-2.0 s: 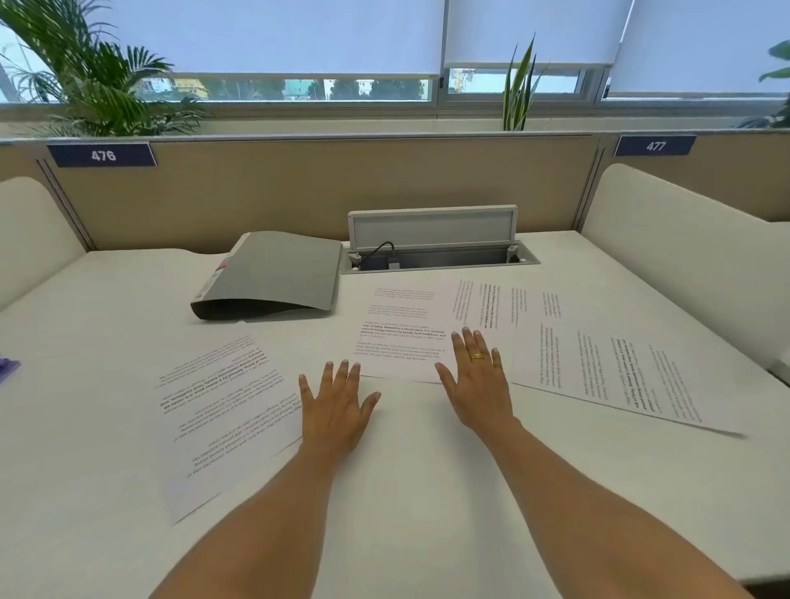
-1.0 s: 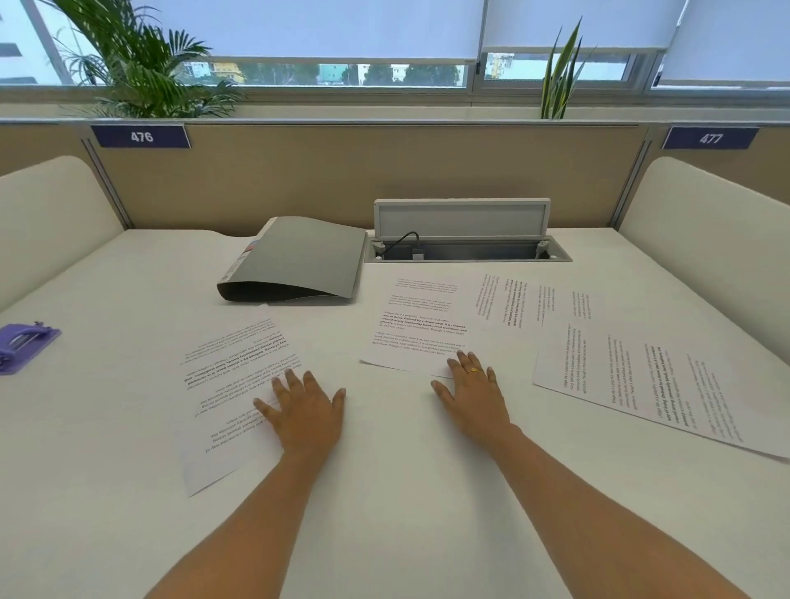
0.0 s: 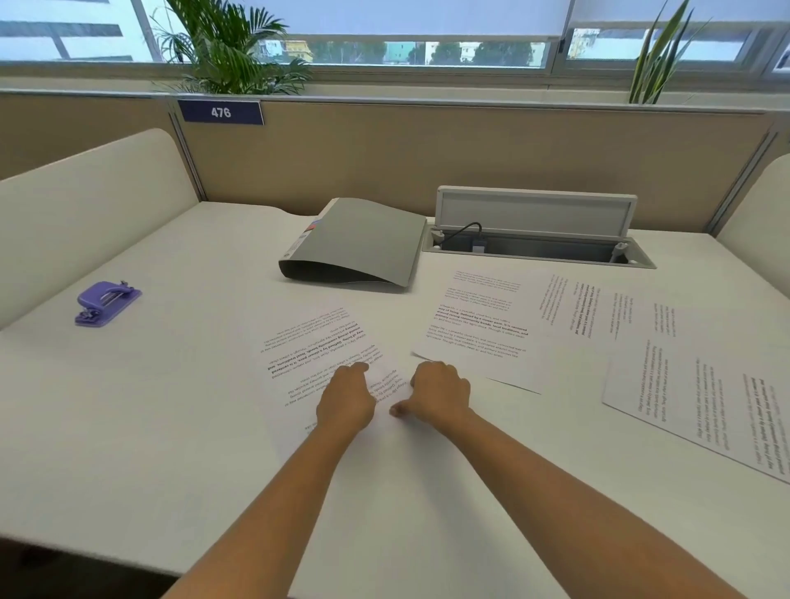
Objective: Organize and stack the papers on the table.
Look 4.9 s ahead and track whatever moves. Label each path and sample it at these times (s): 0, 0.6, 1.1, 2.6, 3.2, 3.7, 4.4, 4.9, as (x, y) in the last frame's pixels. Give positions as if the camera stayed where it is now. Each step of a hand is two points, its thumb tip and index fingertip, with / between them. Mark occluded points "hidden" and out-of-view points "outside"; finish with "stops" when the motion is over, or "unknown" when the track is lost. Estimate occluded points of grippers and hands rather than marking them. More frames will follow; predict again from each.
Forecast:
printed white paper sheet: (326, 368) (341, 381) (400, 400) (440, 282) (396, 314) (351, 318) (355, 341) (355, 342)
printed white paper sheet: (480, 319) (480, 319) (480, 319) (480, 319) (480, 319) (494, 315) (484, 340) (486, 350)
left hand: (368, 393)/(362, 357) (383, 378)/(376, 334) (394, 330)/(388, 331) (383, 304)/(388, 298) (354, 327)/(360, 324) (313, 333)/(317, 329) (315, 351)/(320, 348) (316, 353)/(320, 347)
right hand: (390, 405)/(413, 386) (432, 383)/(432, 359) (449, 313)/(454, 282) (478, 330)/(483, 315) (488, 348)/(489, 340) (492, 384)/(486, 372) (510, 380)/(551, 361) (508, 391)/(538, 372)

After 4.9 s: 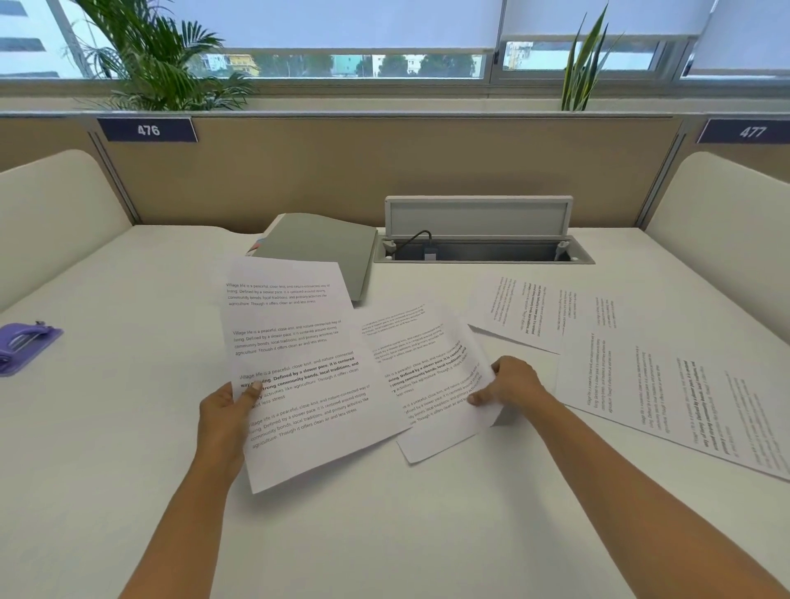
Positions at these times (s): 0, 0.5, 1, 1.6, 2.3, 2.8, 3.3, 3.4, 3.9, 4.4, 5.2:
printed white paper sheet: (305, 364) (308, 368) (337, 366) (318, 351) (401, 455) hidden hidden hidden hidden hidden hidden
printed white paper sheet: (422, 368) (431, 358) (442, 270) (393, 344) (420, 328) (412, 282) (424, 305) (427, 303) (441, 303) (440, 289) (414, 315)
left hand: (261, 381)/(265, 375) (264, 385)/(267, 378) (298, 374)/(305, 369) (331, 357)/(352, 357) (374, 370)/(378, 345) (387, 338)/(382, 311) (387, 348)/(386, 333) (389, 349)/(388, 333) (386, 347)/(388, 331) (381, 341)/(382, 332) (371, 360)/(362, 335)
right hand: (465, 399)/(492, 376) (513, 341)/(508, 336) (534, 301)/(528, 297) (463, 386)/(467, 371) (458, 355)/(456, 338) (455, 329)/(460, 308) (452, 355)/(456, 335) (453, 353)/(457, 332) (449, 361)/(454, 335) (449, 362)/(455, 342) (535, 375)/(544, 363)

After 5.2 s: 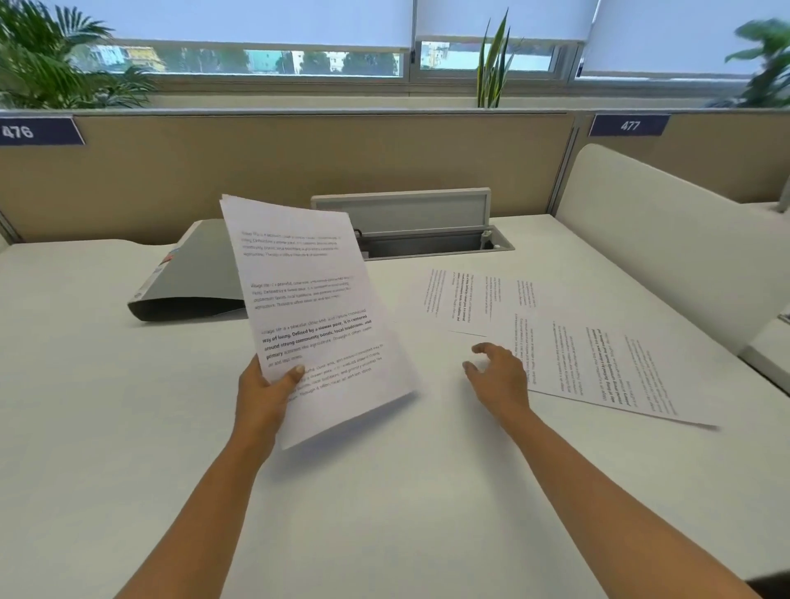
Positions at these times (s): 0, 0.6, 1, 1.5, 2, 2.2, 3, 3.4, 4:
printed white paper sheet: (316, 315) (339, 332) (347, 338) (360, 339) (345, 331) (341, 333) (350, 355) (361, 370) (331, 366)
printed white paper sheet: (590, 362) (548, 350) (522, 360) (531, 364) (508, 383) (505, 379) (491, 385) (499, 380) (518, 384)
left hand: (304, 365)/(293, 341) (325, 380)/(320, 356) (332, 383)/(326, 361) (344, 380)/(341, 359) (331, 372)/(327, 350) (328, 372)/(323, 349) (331, 378)/(328, 357) (338, 386)/(334, 361) (306, 385)/(284, 358)
right hand: (467, 359)/(475, 346) (459, 393)/(471, 385) (498, 403)/(527, 418) (539, 398)/(596, 392) (538, 389)/(535, 374) (485, 409)/(510, 381) (529, 395)/(513, 373) (518, 393)/(536, 379) (533, 394)/(585, 385)

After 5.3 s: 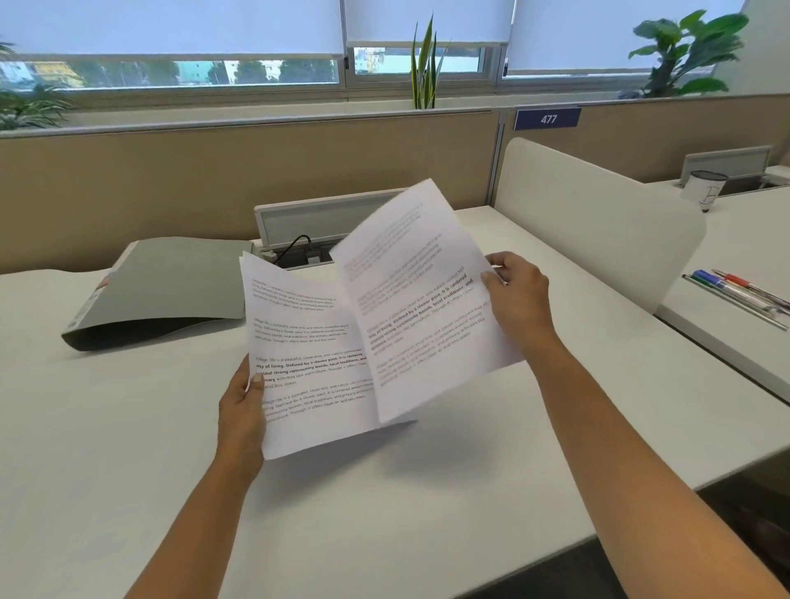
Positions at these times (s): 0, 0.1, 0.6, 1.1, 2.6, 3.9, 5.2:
printed white paper sheet: (311, 356) (302, 360) (278, 405) hidden hidden hidden hidden
printed white paper sheet: (420, 303) (398, 287) (347, 341) (338, 345) (326, 300) (261, 322) (290, 338)
printed white paper sheet: (419, 283) (419, 283) (419, 283) (419, 283) (419, 283) (393, 284) (421, 342)
left hand: (259, 373)/(258, 349) (262, 372)/(263, 348) (280, 365)/(291, 345) (271, 356)/(275, 340) (294, 348)/(299, 336) (226, 362)/(210, 341) (257, 375)/(250, 358)
right hand: (491, 269)/(485, 258) (476, 271)/(471, 261) (403, 342)/(412, 349) (389, 347)/(390, 333) (370, 337)/(372, 319) (381, 339)/(392, 320) (452, 355)/(490, 339)

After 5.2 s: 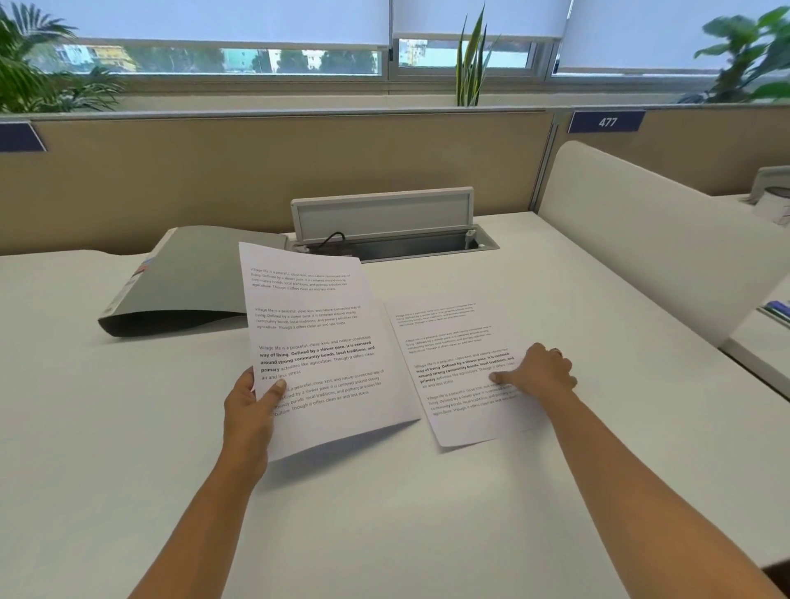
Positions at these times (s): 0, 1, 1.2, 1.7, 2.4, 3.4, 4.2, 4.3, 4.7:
printed white paper sheet: (321, 345) (327, 351) (329, 353) (299, 376) hidden hidden hidden hidden hidden
printed white paper sheet: (463, 364) (457, 334) (435, 290) (366, 317) (368, 343) (360, 281) (355, 292) stops
left hand: (285, 381)/(279, 361) (278, 379)/(283, 360) (279, 378)/(286, 360) (291, 365)/(307, 352) (301, 360)/(320, 348) (298, 313)/(307, 295) (307, 329)/(316, 319) (304, 321)/(313, 314) (310, 341)/(321, 333)
right hand: (488, 375)/(531, 360) (497, 299)/(502, 296) (473, 264)/(472, 257) (443, 317)/(443, 322) (423, 353)/(427, 344) (405, 327)/(410, 307) (394, 334)/(398, 319) (394, 328)/(400, 311) (398, 347)/(402, 329)

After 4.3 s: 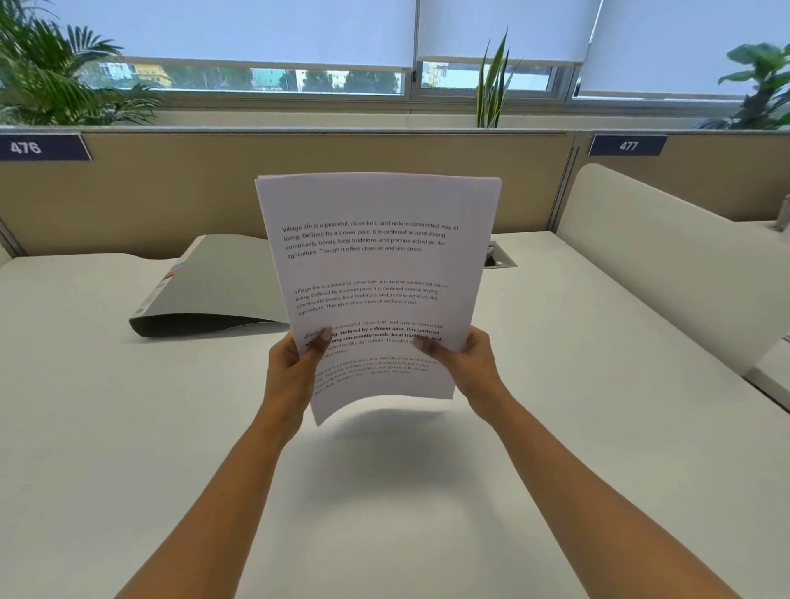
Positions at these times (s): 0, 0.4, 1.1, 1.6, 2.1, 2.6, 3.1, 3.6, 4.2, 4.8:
printed white paper sheet: (378, 294) (379, 300) (377, 310) (374, 322) (372, 325) (375, 343) (382, 322) (386, 331) (390, 348) (367, 330)
left hand: (326, 329)/(335, 323) (331, 350)/(342, 342) (336, 379)/(345, 373) (334, 374)/(319, 346) (306, 291)/(272, 262) (284, 327)/(283, 324) (283, 323)/(279, 316) (296, 350)/(295, 337) (312, 380)/(308, 367) (318, 361)/(315, 351)
right hand: (413, 341)/(419, 324) (415, 359)/(420, 341) (414, 392)/(417, 377) (422, 367)/(423, 353) (439, 323)/(430, 312) (481, 316)/(482, 306) (462, 327)/(465, 316) (460, 347)/(464, 332) (454, 369)/(462, 351) (449, 357)/(467, 365)

